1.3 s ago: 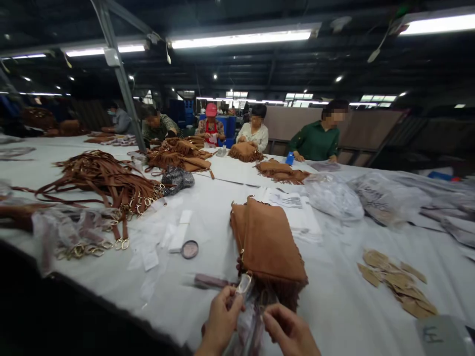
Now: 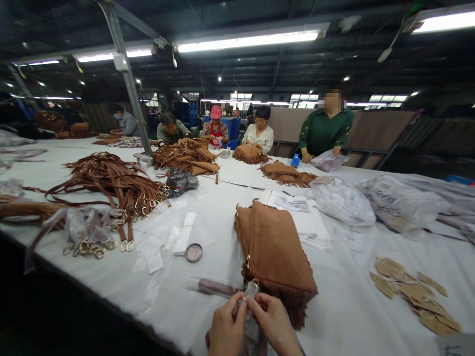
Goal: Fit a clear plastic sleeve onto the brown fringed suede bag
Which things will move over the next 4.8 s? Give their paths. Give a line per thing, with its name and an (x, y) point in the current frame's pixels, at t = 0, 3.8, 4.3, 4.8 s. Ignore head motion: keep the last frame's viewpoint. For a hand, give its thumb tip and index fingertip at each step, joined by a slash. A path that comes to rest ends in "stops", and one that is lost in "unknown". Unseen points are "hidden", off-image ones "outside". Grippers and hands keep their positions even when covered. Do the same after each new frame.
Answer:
clear plastic sleeve: (249, 324) hidden hidden (252, 313)
left hand: (245, 302)/(247, 294) (213, 246)/(213, 234) (221, 233)/(223, 239) (253, 284)/(250, 300)

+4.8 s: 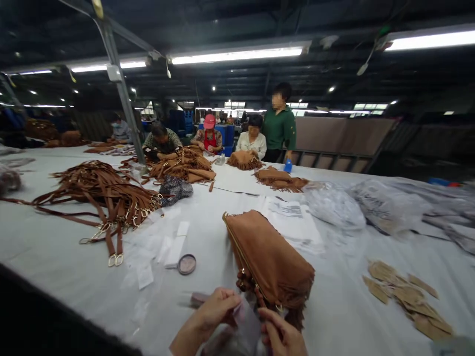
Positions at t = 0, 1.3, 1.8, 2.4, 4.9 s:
clear plastic sleeve: (243, 326) (240, 348) (238, 334) (239, 332) (244, 313)
left hand: (244, 295)/(241, 312) (227, 341)/(223, 350) (235, 316)/(233, 329) (242, 332)/(235, 338) unknown
right hand: (260, 314)/(253, 315) (247, 306)/(239, 315) (251, 308)/(245, 321) (248, 300)/(242, 311) (262, 285)/(257, 287)

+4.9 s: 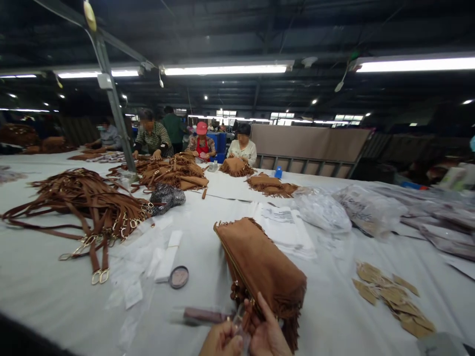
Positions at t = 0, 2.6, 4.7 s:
clear plastic sleeve: (240, 328) (251, 341) (240, 338)
right hand: (257, 296)/(252, 299) (260, 298)/(259, 302) (250, 310)/(249, 323)

